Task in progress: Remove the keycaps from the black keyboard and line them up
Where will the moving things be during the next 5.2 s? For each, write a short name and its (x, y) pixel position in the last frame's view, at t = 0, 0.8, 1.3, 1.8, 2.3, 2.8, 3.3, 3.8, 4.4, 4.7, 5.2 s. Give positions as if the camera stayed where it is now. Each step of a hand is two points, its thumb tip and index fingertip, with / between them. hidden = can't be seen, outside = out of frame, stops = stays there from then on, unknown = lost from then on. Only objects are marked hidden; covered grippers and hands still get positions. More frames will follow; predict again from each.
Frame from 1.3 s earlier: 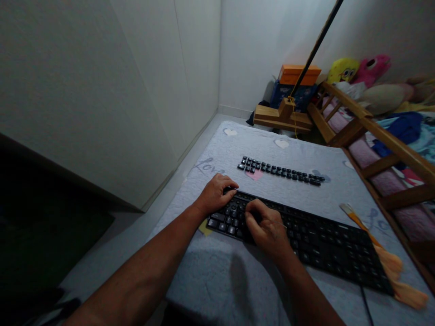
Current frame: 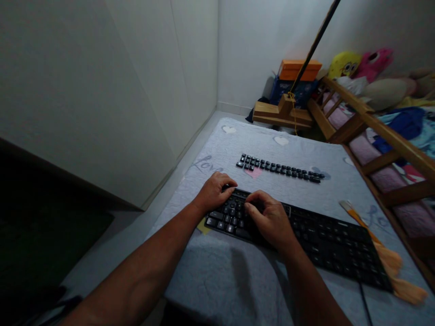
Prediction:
wire keycap puller: (265, 208) (261, 228) (259, 216) (260, 208) (259, 203) (258, 205) (258, 207) (257, 195) (253, 190) (255, 189) (264, 186)
black keycap: hidden hidden hidden hidden hidden hidden hidden (240, 205) (240, 205) (240, 204) (241, 193)
left hand: (232, 189)/(237, 188) (233, 189)/(237, 188) (233, 189)/(237, 189) (232, 189)/(237, 188) (232, 189)/(237, 189) (232, 190)/(237, 189) (232, 189)/(237, 188) (232, 190)/(237, 189) (232, 190)/(237, 189) (232, 190)/(237, 189) (240, 200)/(241, 194)
right hand: (247, 206)/(246, 206) (246, 217)/(244, 220) (247, 211)/(247, 212) (246, 205)/(247, 208) (244, 205)/(247, 206) (244, 208)/(244, 205) (244, 209)/(243, 207) (244, 204)/(245, 201) (243, 202)/(244, 198) (244, 199)/(247, 196) (246, 193)/(249, 191)

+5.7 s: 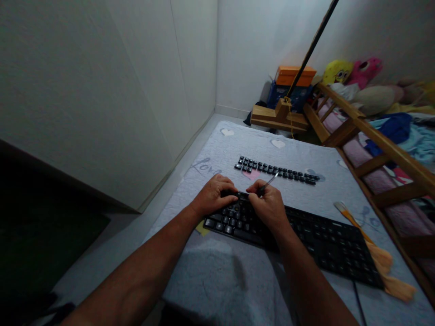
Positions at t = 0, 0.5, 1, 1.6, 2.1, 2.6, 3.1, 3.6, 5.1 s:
wire keycap puller: (262, 189) (251, 191) (255, 182) (258, 174) (262, 169) (283, 193) (263, 220) stops
black keycap: (239, 194) (238, 192) (256, 173) stops
left hand: (238, 200)/(239, 195) (237, 196)/(238, 191) (234, 191)/(236, 187) (233, 191)/(236, 189) stops
right hand: (252, 195)/(249, 195) (242, 196)/(239, 192) (259, 176)/(257, 172) (257, 175)/(255, 171) (259, 171)/(257, 170) (269, 194)/(262, 198) (251, 216)/(249, 215) (250, 216)/(246, 219) (253, 214)/(251, 216)

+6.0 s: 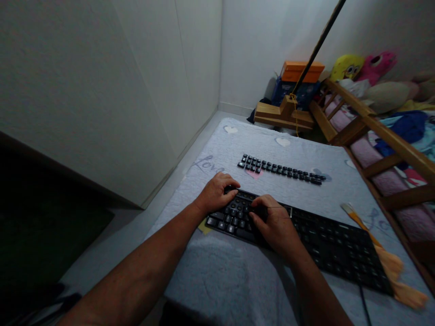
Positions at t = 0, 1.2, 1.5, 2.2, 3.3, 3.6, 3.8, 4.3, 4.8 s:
wire keycap puller: (266, 212) (261, 196) (261, 194) (266, 196) (267, 191) hidden hidden hidden hidden
black keycap: hidden (247, 208) (247, 208) (246, 202) (254, 187) (265, 173) stops
left hand: (236, 192)/(240, 190) (240, 197)/(244, 194) (240, 196)/(244, 194) (244, 207)/(247, 202) (243, 196)/(245, 188) (239, 192)/(241, 186) (239, 192)/(241, 187) stops
right hand: (253, 213)/(252, 209) (252, 205)/(251, 202) (252, 203)/(252, 201) (251, 203)/(251, 200) (258, 190)/(256, 186) (268, 176)/(266, 172) stops

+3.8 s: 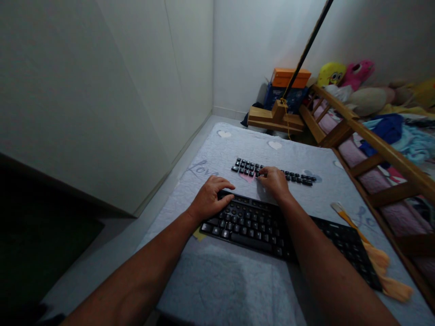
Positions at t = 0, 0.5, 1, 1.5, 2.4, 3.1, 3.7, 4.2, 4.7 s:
wire keycap puller: hidden hidden hidden hidden (282, 220) (265, 228) (271, 229) (271, 224) (268, 217)
right hand: (261, 177)/(259, 174) (260, 178)/(258, 174) (259, 177)/(258, 174) (259, 177)/(258, 174) (264, 211)/(261, 217) (254, 221)/(252, 226) (259, 219)/(257, 224) (258, 217)/(257, 222) (253, 215)/(255, 217)

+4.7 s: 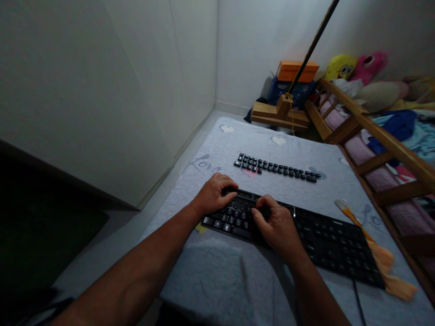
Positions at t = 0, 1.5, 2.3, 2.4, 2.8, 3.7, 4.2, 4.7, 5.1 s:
wire keycap puller: (270, 212) (265, 197) (263, 193) (263, 193) (266, 194) (258, 198) hidden hidden hidden
black keycap: hidden (249, 209) (249, 209) (249, 209) (245, 201) (244, 196) (264, 179) (264, 173) (264, 173)
left hand: (236, 194)/(239, 190) (235, 194)/(239, 190) (235, 195)/(239, 190) (235, 195)/(238, 190) (244, 208)/(245, 198) (243, 202)/(244, 196) (238, 192)/(239, 186) (234, 186)/(236, 184) (233, 187)/(236, 185)
right hand: (255, 210)/(256, 212) (256, 207)/(255, 203) (253, 203)/(254, 198) (253, 203)/(255, 198) (251, 202)/(253, 197) (251, 202)/(244, 195) (266, 183)/(264, 179) (268, 175)/(266, 172) (268, 176)/(265, 172)

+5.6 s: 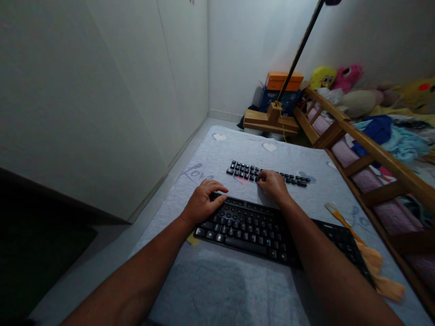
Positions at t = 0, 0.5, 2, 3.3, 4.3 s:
wire keycap puller: hidden hidden (292, 183) (272, 230) (271, 224)
right hand: (260, 182)/(258, 178) (260, 181)/(258, 179) (291, 175)/(277, 180) (256, 223)/(256, 227) (257, 220)/(258, 224)

